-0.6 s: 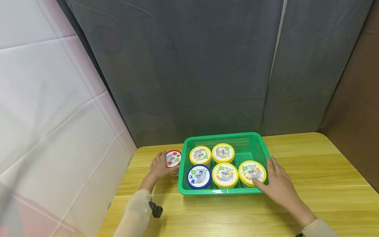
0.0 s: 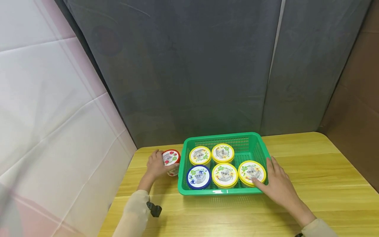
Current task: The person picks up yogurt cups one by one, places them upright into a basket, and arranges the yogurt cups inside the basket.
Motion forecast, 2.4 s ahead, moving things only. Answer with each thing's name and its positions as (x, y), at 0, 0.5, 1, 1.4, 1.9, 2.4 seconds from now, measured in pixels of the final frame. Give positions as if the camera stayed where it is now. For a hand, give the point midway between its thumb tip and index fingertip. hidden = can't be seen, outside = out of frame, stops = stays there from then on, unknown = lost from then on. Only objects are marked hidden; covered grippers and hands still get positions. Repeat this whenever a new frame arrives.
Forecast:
red-lidded yogurt cup: (172, 161) (168, 153) (171, 145) (177, 144) (191, 143) (209, 141)
left hand: (162, 157) (159, 150) (162, 143) (167, 141) (182, 141) (200, 139)

